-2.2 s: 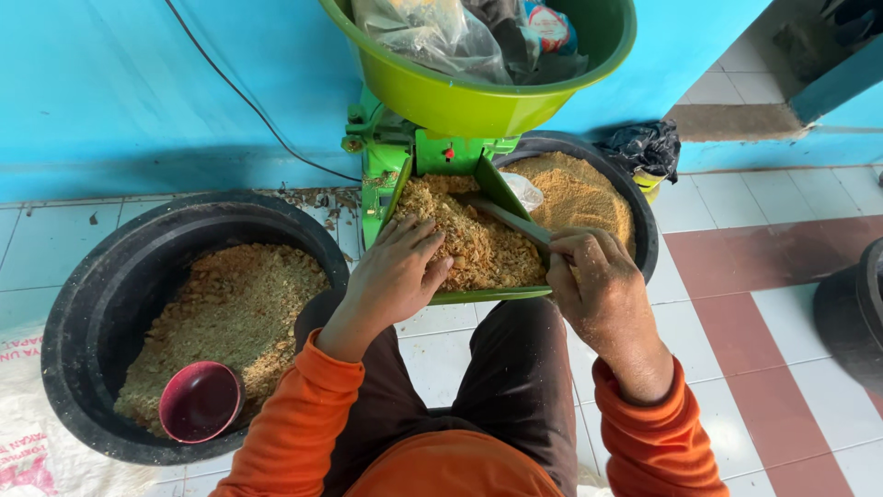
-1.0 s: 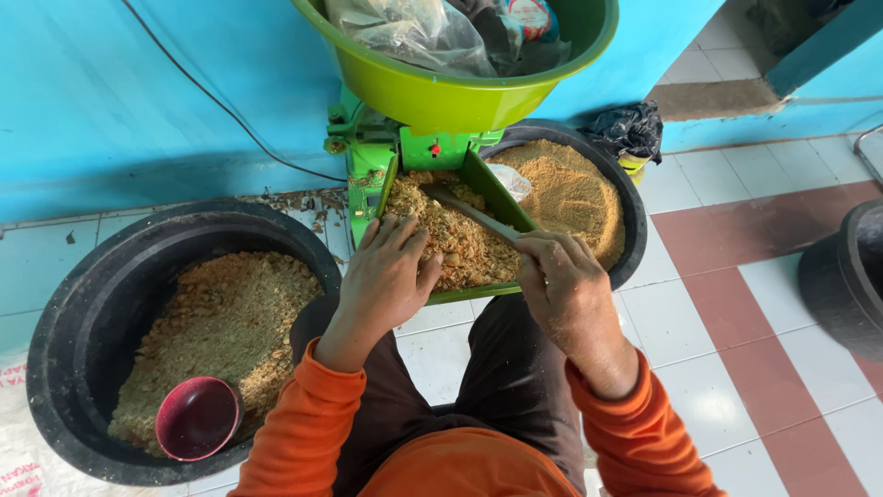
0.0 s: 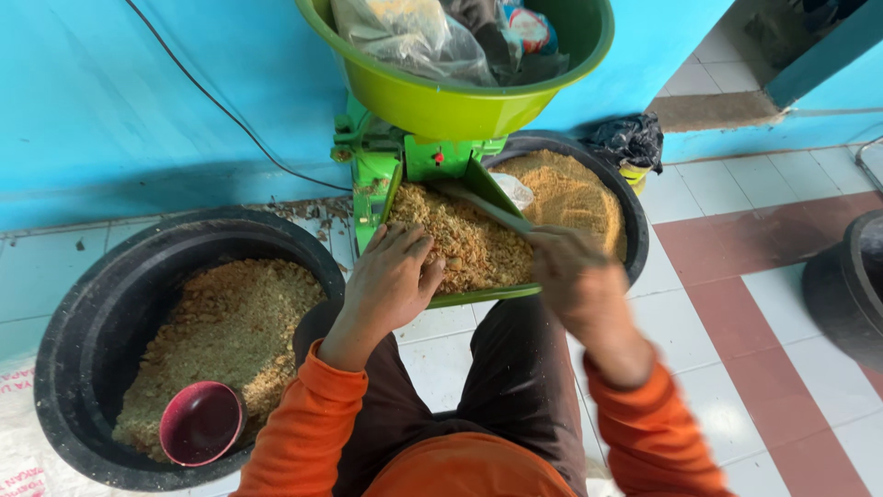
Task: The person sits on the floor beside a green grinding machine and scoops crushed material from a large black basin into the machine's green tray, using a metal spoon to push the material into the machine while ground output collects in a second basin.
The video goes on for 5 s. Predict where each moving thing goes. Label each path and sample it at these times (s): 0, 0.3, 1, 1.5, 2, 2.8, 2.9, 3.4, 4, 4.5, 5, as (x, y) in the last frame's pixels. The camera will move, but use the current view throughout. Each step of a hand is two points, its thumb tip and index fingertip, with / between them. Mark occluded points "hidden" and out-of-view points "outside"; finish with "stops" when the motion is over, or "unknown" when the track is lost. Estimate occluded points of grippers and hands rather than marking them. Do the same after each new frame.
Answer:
long flat metal spoon: (494, 213) (529, 229) (478, 214) (509, 215) (514, 222) (533, 217) (555, 222) (529, 228) (485, 212) (479, 215) (589, 237)
right hand: (542, 253)/(536, 238) (583, 267)/(575, 244) (497, 249)/(494, 238) (561, 248)/(549, 231) (561, 254)/(553, 241) (601, 252)/(586, 230) (640, 256)/(627, 233) (575, 259)/(568, 244) (507, 248)/(501, 236) (505, 245)/(498, 234) (673, 243)/(673, 234)

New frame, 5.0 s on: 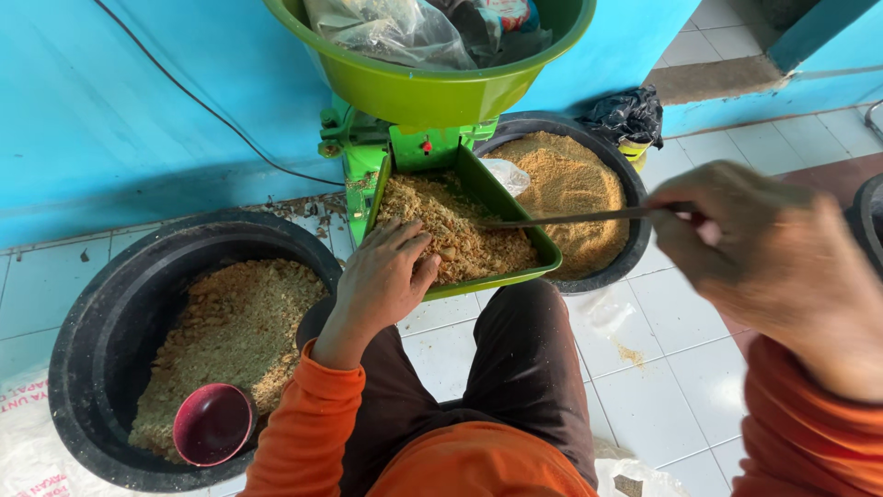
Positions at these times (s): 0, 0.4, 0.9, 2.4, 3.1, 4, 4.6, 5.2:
long flat metal spoon: (579, 218) (557, 221) (486, 200) (561, 218) (508, 214) (482, 207) (585, 220) (494, 203)
left hand: (435, 258)/(426, 236) (448, 264)/(445, 256) (426, 206)/(421, 209) (426, 244)/(409, 225) (421, 243)/(407, 219) (421, 246)/(408, 225) (457, 228)/(448, 222) (434, 249)/(423, 231)
right hand: (665, 219)/(666, 210) (610, 233)/(613, 217) (509, 229)/(509, 222) (646, 225)/(641, 219) (552, 239)/(547, 230) (525, 230)/(518, 223) (661, 220)/(680, 207) (534, 232)/(531, 221)

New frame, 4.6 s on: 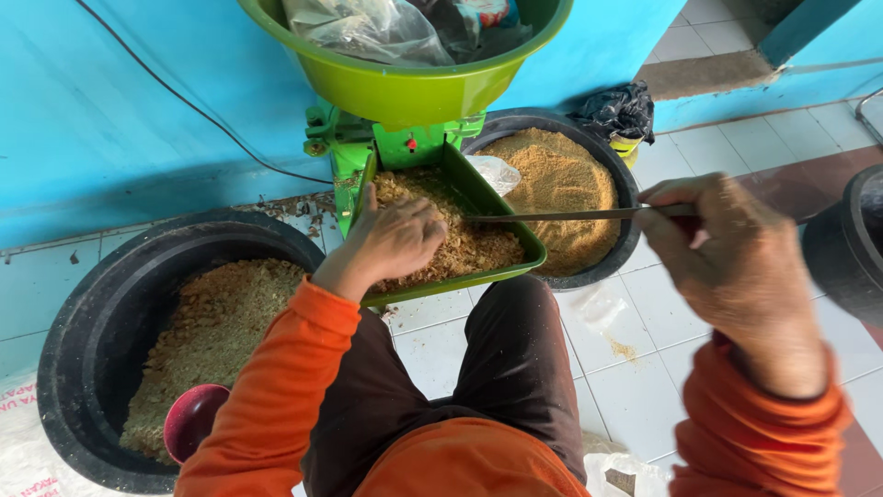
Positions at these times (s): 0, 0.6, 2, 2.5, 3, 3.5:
long flat metal spoon: (566, 215) (478, 200) (498, 206) (608, 243) (496, 212) (470, 188)
left hand: (443, 225)/(435, 220) (420, 246)/(410, 229) (433, 258)/(430, 243) (437, 264)/(434, 243) (432, 260)/(431, 237) (429, 255)/(423, 236)
right hand: (640, 215)/(658, 201) (518, 228)/(514, 217) (558, 217)/(553, 210) (676, 233)/(678, 212) (543, 228)/(548, 218) (498, 202)/(511, 196)

